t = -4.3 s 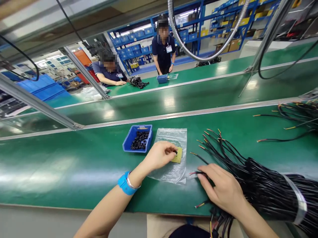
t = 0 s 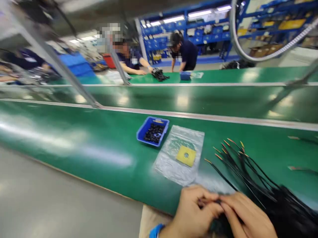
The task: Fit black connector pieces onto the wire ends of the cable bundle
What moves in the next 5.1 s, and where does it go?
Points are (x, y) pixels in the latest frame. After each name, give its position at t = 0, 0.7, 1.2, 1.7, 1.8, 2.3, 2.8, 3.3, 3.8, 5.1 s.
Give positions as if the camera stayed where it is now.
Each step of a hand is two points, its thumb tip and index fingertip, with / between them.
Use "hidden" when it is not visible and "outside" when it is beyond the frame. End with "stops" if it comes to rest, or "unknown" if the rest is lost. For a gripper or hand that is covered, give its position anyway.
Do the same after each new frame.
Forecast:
black cable with stripped wire ends: (221, 200) (225, 203) (227, 207) (218, 204) (219, 204) (230, 217) hidden hidden hidden hidden
small black connector piece: (217, 200) (220, 200) (223, 206) (224, 206) (226, 207) (223, 213) hidden hidden hidden hidden
black cable with stripped wire ends: (221, 175) (221, 175) (221, 175) (221, 175) (221, 175) (221, 175) (214, 180) (216, 189) (217, 193) (226, 191)
left hand: (227, 208)/(219, 201) (225, 208)/(224, 201) (230, 215)/(228, 207) (211, 204)/(207, 180) (204, 195)/(204, 179) (208, 188)/(217, 191) (210, 219)/(219, 214) (161, 133)/(159, 131) (159, 134)/(159, 132) (209, 187)/(202, 180)
right hand: (224, 205)/(216, 200) (228, 204)/(223, 203) (232, 207)/(225, 210) (232, 208)/(227, 210) (233, 208)/(227, 210) (234, 222)/(222, 212) (218, 183)/(216, 184) (216, 191)/(212, 188) (217, 194)/(213, 190) (227, 194)/(224, 192)

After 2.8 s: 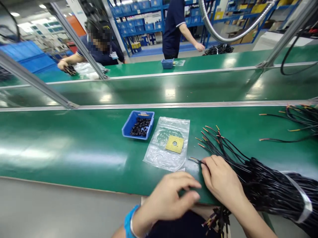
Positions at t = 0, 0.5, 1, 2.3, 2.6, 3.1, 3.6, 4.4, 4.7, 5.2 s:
black cable with stripped wire ends: (200, 162) (201, 169) (202, 171) (207, 170) (208, 170) (207, 174) (207, 175) (208, 172) (208, 173) (207, 176)
small black connector piece: hidden hidden hidden (192, 167) (193, 168) (192, 168) (192, 167) (193, 169) (194, 170) (203, 176)
left hand: (198, 197)/(205, 190) (148, 127)/(146, 126) (145, 129)/(145, 127) (195, 170)/(190, 164) (196, 170)/(191, 165) (194, 170)/(190, 164) (193, 170)/(190, 164) (194, 172)/(192, 165) (195, 172)/(194, 166) (206, 179)/(203, 172)
right hand: (204, 164)/(203, 166) (202, 172)/(199, 169) (202, 174)/(200, 171) (211, 172)/(208, 171) (211, 172)/(208, 171) (211, 175)/(207, 175) (212, 175)/(207, 176) (212, 173)/(208, 172) (212, 174)/(209, 174) (211, 178)/(207, 175)

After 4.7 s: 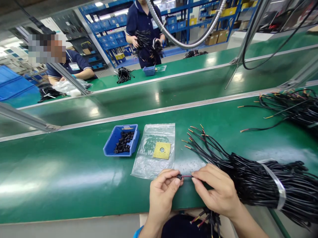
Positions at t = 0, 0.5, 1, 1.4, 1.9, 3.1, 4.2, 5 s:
black cable with stripped wire ends: (193, 177) (193, 180) (199, 186) (198, 187) (199, 187) (194, 188) (195, 190) hidden
small black connector piece: (179, 177) (189, 181) (195, 186) (195, 187) (196, 188) (199, 187) hidden hidden
left hand: (180, 179)/(179, 172) (191, 184)/(189, 177) (197, 189)/(197, 185) (199, 190)/(200, 187) (198, 190)/(198, 189) (203, 194)/(196, 179) (202, 205)/(199, 181) (201, 198)/(202, 184)
right hand: (196, 177)/(193, 178) (197, 182)/(192, 179) (203, 185)/(200, 189) (201, 185)/(200, 193) (202, 186)/(198, 189) (204, 185)/(200, 189) (205, 193)/(200, 193) (205, 170)/(199, 157)

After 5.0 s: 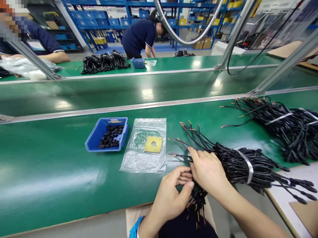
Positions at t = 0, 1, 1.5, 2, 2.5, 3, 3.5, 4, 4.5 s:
black cable with stripped wire ends: (184, 157) (184, 157) (176, 165) (178, 168) (184, 167) (184, 174) (182, 175) (180, 178) (181, 175)
left hand: (191, 183)/(192, 172) (189, 182)/(192, 179) (162, 174)/(165, 173) (114, 145)/(117, 144) (122, 140)/(127, 139) (123, 140)/(127, 141) (119, 138)/(125, 138) (127, 131)/(126, 130) (123, 136)/(121, 133)
right hand: (193, 160)/(188, 149) (190, 154)/(183, 152) (181, 161)/(181, 157) (182, 164)/(181, 165) (185, 165)/(183, 167) (184, 170)/(182, 173) (182, 172)/(180, 173) stops

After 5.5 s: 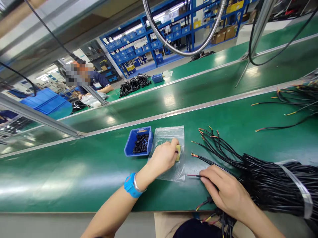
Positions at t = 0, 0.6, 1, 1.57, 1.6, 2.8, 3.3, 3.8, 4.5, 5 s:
black cable with stripped wire ends: (201, 176) (203, 178) (203, 181) (205, 184) (205, 184) (208, 189) (209, 187) (210, 189) (205, 204) hidden
small black connector piece: hidden (189, 177) (189, 176) (199, 184) (199, 184) (205, 189) (206, 188) (207, 190) hidden hidden
black cable with stripped wire ends: (205, 160) (205, 160) (205, 160) (205, 160) (205, 160) (205, 160) (205, 160) (205, 160) (205, 160) (201, 169)
left hand: (176, 155)/(180, 148) (190, 179)/(187, 175) (190, 178)/(188, 173) (203, 185)/(199, 181) (203, 185)/(200, 182) (207, 190)/(206, 189) (208, 191)/(206, 190) (212, 193)/(212, 193) (208, 209)/(215, 205) (170, 179)/(173, 179)
right hand: (206, 178)/(198, 176) (208, 179)/(203, 179) (208, 183)/(204, 184) (211, 185)/(207, 184) (212, 186)/(208, 185) (210, 185)/(207, 189) (212, 185)/(209, 190) (213, 188)/(209, 194) (213, 187)/(206, 185) (204, 171)/(202, 170)

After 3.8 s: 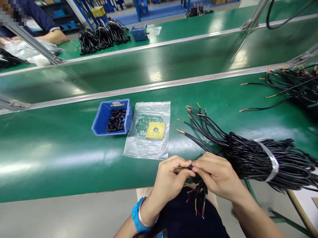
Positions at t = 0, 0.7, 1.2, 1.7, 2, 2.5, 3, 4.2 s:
black cable with stripped wire ends: (193, 167) (187, 181) hidden hidden hidden hidden hidden hidden
black cable with stripped wire ends: (193, 139) (193, 139) (182, 149) (180, 156) (180, 155) (181, 158) (181, 157) (186, 152)
left hand: (194, 169)/(194, 170) (189, 185)/(197, 181) (151, 161)/(155, 161) (124, 118)/(124, 118) (125, 117)/(123, 114) (127, 114)/(124, 109) (127, 112)/(127, 110) (157, 133)/(165, 124)
right hand: (196, 166)/(192, 171) (197, 165)/(190, 164) (188, 150)/(186, 149) (185, 154)/(186, 157) (184, 156)/(185, 155) (185, 158)/(185, 158) (185, 156)/(184, 156) (188, 152)/(184, 152)

